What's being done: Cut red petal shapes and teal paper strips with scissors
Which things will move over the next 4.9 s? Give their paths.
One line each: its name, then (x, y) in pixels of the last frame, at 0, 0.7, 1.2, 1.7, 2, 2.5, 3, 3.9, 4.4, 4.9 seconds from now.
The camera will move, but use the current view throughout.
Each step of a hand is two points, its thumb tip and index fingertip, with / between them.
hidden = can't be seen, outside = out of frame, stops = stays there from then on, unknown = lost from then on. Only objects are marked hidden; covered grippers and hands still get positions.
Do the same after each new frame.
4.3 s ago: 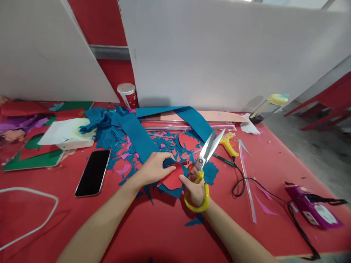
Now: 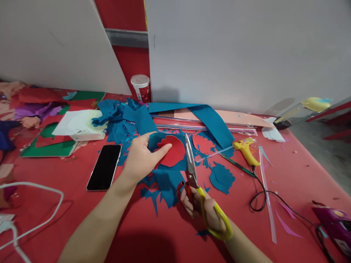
right hand: (212, 199)/(183, 201) (209, 194)/(186, 201) (208, 193)/(188, 201) (208, 193)/(190, 202) (206, 194)/(189, 202) (205, 195)/(189, 203) (202, 192)/(183, 201) (201, 206)/(176, 193) (202, 205)/(177, 191) (208, 201)/(176, 194)

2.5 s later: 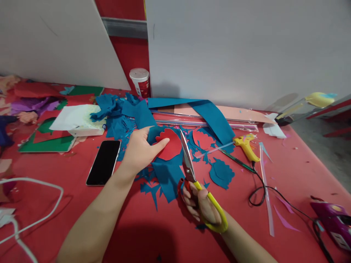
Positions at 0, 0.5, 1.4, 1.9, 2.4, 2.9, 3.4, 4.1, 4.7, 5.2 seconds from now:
red paper petal template: (168, 144) (168, 144) (165, 143) (167, 146) (168, 147) (171, 147) (175, 148) (174, 148) (172, 148) (170, 148)
right hand: (205, 189)/(189, 198) (201, 187)/(183, 196) (200, 200)/(175, 188) (202, 200)/(177, 186) (208, 196)/(175, 189) (209, 193)/(180, 194) (211, 192)/(183, 195) (211, 191)/(184, 197) stops

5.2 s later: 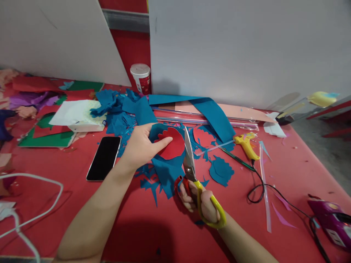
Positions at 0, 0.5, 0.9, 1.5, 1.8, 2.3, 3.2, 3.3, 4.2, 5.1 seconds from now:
red paper petal template: (171, 144) (168, 144) (165, 144) (164, 145) (165, 145) (166, 145) (168, 144) (167, 144) (164, 146) (164, 151)
teal paper piece: (168, 169) (167, 170) (167, 170) (166, 171) (166, 171) (167, 171) (168, 171) (168, 171) (165, 173) (163, 178)
left hand: (173, 138)/(169, 137) (169, 138)/(167, 137) (166, 139)/(164, 137) (165, 139)/(159, 139) (168, 139)/(162, 138) (169, 139)/(165, 137) (172, 140)/(167, 136) (171, 139)/(167, 136) (168, 141)/(165, 139) (163, 144)/(168, 129)

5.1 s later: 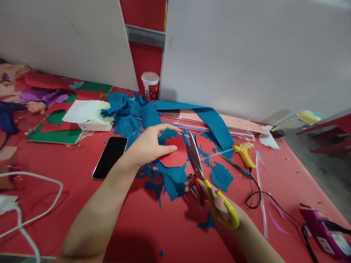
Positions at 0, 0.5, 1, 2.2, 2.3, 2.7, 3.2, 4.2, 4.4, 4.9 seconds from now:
left hand: (175, 146)/(179, 133) (177, 147)/(181, 135) (181, 149)/(183, 137) (183, 152)/(184, 141) (182, 152)/(185, 141) (183, 153)/(184, 144) stops
right hand: (219, 197)/(191, 182) (216, 196)/(187, 185) (219, 194)/(186, 190) (223, 193)/(196, 204) (222, 193)/(196, 204) (221, 194)/(195, 203) (220, 195)/(197, 203) (212, 185)/(194, 202) (211, 187)/(194, 202) (204, 186)/(195, 203)

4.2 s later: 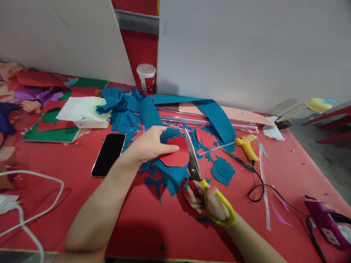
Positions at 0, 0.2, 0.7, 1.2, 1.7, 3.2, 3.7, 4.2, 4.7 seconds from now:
yellow and red handled scissors: (195, 173) (195, 173) (195, 174) (197, 172) (208, 148) (225, 142) (222, 149) (202, 157) (198, 161)
red paper petal template: (176, 152) (176, 152) (174, 152) (172, 153) (179, 164) (187, 147) (186, 154) (176, 137) (177, 135)
teal paper piece: (173, 175) (173, 175) (174, 175) (174, 175) (175, 182) (179, 171) (178, 174) (172, 164) (171, 163)
left hand: (181, 147)/(182, 138) (181, 147)/(180, 139) (181, 149)/(181, 140) (177, 149)/(177, 140) (183, 160)/(189, 149) (190, 148)/(179, 150) (190, 152)/(176, 152) (179, 136)/(167, 139) (181, 133)/(176, 132)
right hand: (212, 180)/(194, 197) (211, 182)/(194, 197) (204, 182)/(195, 198) (204, 181)/(196, 195) (191, 159)/(190, 163) (201, 147)/(204, 151) (198, 155)/(203, 159) (200, 169)/(188, 163) (206, 188)/(186, 166)

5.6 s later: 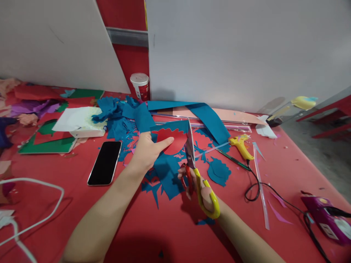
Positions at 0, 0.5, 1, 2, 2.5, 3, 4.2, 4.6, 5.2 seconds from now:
yellow and red handled scissors: (192, 164) (195, 164) (196, 164) (195, 164) (193, 163) (191, 163) (184, 167) (185, 169) (188, 166)
red paper petal template: (172, 142) (177, 143) (178, 143) (176, 143) (173, 142) (169, 140) (153, 139) (152, 138) (148, 134)
teal paper piece: (167, 168) (171, 169) (171, 169) (170, 170) (169, 169) (167, 168) (161, 166) (162, 165) (160, 162)
left hand: (175, 138)/(172, 138) (181, 140)/(178, 138) (181, 139)/(178, 137) (180, 139)/(177, 139) (176, 139)/(174, 139) (171, 139)/(167, 136) (156, 137)/(151, 135) (155, 138)/(150, 130) (153, 133)/(148, 129)
right hand: (206, 188)/(182, 171) (214, 186)/(181, 173) (216, 185)/(182, 176) (214, 184)/(183, 180) (204, 173)/(186, 184) (197, 172)/(189, 187) (198, 184)/(177, 182) (205, 188)/(178, 181) (207, 183)/(180, 181)

